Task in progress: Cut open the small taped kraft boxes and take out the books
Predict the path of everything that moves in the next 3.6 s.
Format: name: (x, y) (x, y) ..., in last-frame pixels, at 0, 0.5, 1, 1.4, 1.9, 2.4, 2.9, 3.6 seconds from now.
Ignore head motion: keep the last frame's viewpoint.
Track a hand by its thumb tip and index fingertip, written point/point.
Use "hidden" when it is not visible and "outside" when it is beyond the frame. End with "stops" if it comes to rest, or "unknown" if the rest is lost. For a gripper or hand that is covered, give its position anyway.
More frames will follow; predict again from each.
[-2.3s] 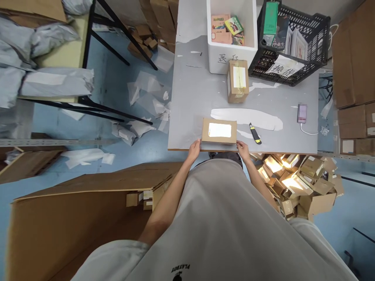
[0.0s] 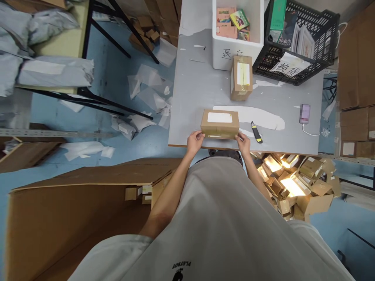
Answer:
small taped kraft box with white label: (220, 124) (219, 131) (230, 131) (227, 128) (223, 131) (232, 132) (221, 132) (240, 133)
left hand: (203, 135)/(203, 132) (202, 134)/(202, 132) (208, 129)/(210, 132) (216, 129)/(214, 129) (205, 127)/(206, 131) (217, 132)/(215, 131) (205, 135)/(204, 131) (244, 153)/(250, 142)
right hand: (235, 135)/(235, 132) (237, 134)/(236, 131) (247, 133)/(245, 131) (241, 130)/(238, 131) (237, 134)/(235, 135) (249, 134)/(247, 132) (237, 135)/(236, 135) (253, 136)/(249, 137)

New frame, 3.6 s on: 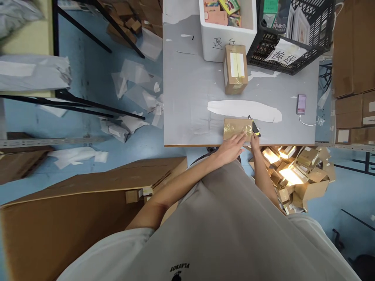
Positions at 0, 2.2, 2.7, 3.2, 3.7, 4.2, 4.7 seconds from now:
small taped kraft box with white label: (237, 129) (217, 127) (217, 127) (217, 127) (219, 127) (221, 125) (224, 128)
larger taped kraft box with two labels: (236, 69) (236, 69) (230, 71) (223, 59) stops
black and yellow utility knife: (255, 128) (255, 128) (255, 128) (255, 128) (251, 120) (241, 124) (249, 125)
left hand: (243, 149)/(249, 137) (201, 109)/(200, 108) (220, 84)/(218, 79) (206, 69)/(204, 63) (204, 117)/(200, 116) (202, 112)/(202, 112) (211, 133)/(211, 124)
right hand: (251, 130)/(247, 132) (241, 107)/(242, 109) (234, 82)/(235, 87) (213, 74)/(213, 78) (248, 123)/(252, 123) (241, 116)/(241, 122) (249, 118)/(245, 122)

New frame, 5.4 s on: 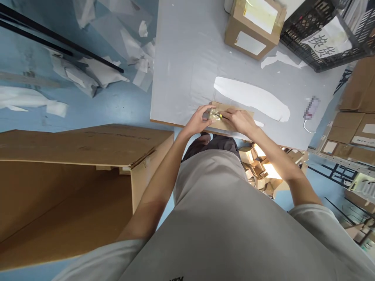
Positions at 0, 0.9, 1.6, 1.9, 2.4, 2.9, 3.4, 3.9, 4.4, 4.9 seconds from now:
small taped kraft box with white label: (229, 118) (229, 116) (229, 120) (221, 118) (220, 117) (237, 117) stops
black and yellow utility knife: (223, 114) (222, 114) (258, 124) (250, 129) (252, 129) (267, 123) (234, 127) (230, 127) (226, 132) (257, 131)
left hand: (214, 121)/(215, 108) (214, 121)/(215, 107) (212, 119)/(210, 107) (203, 116)/(199, 104) (196, 116)/(195, 103) (216, 104)/(217, 100) (224, 107)/(222, 105) (224, 108)/(221, 106) (222, 107)/(221, 105) (229, 108)/(231, 101)
right hand: (222, 118)/(218, 114) (226, 116)/(218, 114) (259, 127)/(254, 126) (243, 126)/(244, 131) (241, 122)/(241, 124) (260, 121)/(260, 117) (232, 128)/(226, 125) (229, 128)/(224, 126) (230, 137)/(225, 136) (254, 127)/(250, 124)

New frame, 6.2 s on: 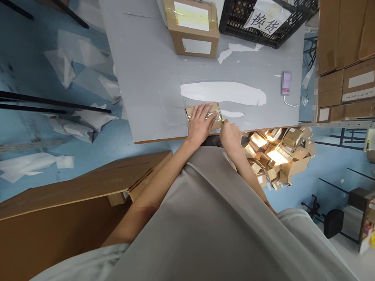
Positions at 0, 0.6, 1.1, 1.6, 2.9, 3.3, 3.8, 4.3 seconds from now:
small taped kraft box with white label: (204, 116) (202, 114) (203, 116) (183, 122) (210, 118) (210, 118) (216, 121) (217, 120)
black and yellow utility knife: (223, 122) (222, 123) (224, 126) (213, 124) (202, 120) (205, 117) (229, 119) (248, 116)
left hand: (217, 118)/(219, 113) (214, 118)/(217, 112) (213, 118)/(216, 112) (170, 130)/(168, 120) (194, 129)/(190, 123) (195, 128)/(190, 123) (203, 127)/(201, 111) (204, 123)/(202, 114)
right hand: (227, 128)/(224, 126) (223, 127)/(222, 122) (226, 133)/(225, 131) (210, 116)/(210, 122) (205, 122)/(201, 120) (207, 119)/(204, 119) (231, 119)/(226, 118) (248, 119)/(243, 119)

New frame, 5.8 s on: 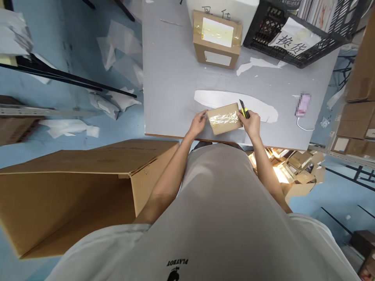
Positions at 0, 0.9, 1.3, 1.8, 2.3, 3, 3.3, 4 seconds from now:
black and yellow utility knife: (245, 112) (216, 131) (216, 131) (216, 137) (245, 121) (242, 127) (241, 126) (243, 136)
left hand: (210, 115)/(212, 111) (215, 115)/(213, 114) (212, 116)/(214, 113) (212, 116)/(212, 113) (213, 122)/(211, 111) (238, 130)/(241, 118) stops
right hand: (237, 110)/(238, 113) (214, 132)/(214, 129) (213, 133)/(215, 134) (216, 139)/(218, 140) (238, 123)/(241, 121) (242, 128)/(239, 121) (241, 128)/(239, 120) (244, 140)/(241, 136)

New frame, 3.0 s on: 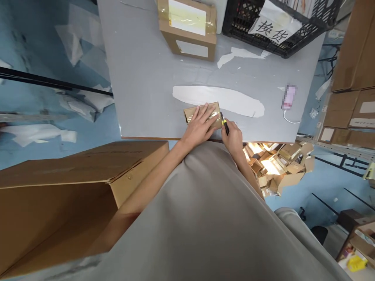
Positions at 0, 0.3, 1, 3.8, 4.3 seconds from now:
small taped kraft box with white label: (203, 116) (203, 115) (203, 118) (195, 119) (195, 119)
black and yellow utility knife: (225, 125) (224, 124) (227, 135) hidden (236, 118)
left hand: (220, 129)/(223, 115) (218, 128)/(222, 115) (217, 128)/(220, 114) (175, 124)/(177, 125) (170, 124)/(173, 123)
right hand: (224, 126)/(221, 118) (223, 126)/(221, 118) (226, 139)/(225, 135) unknown

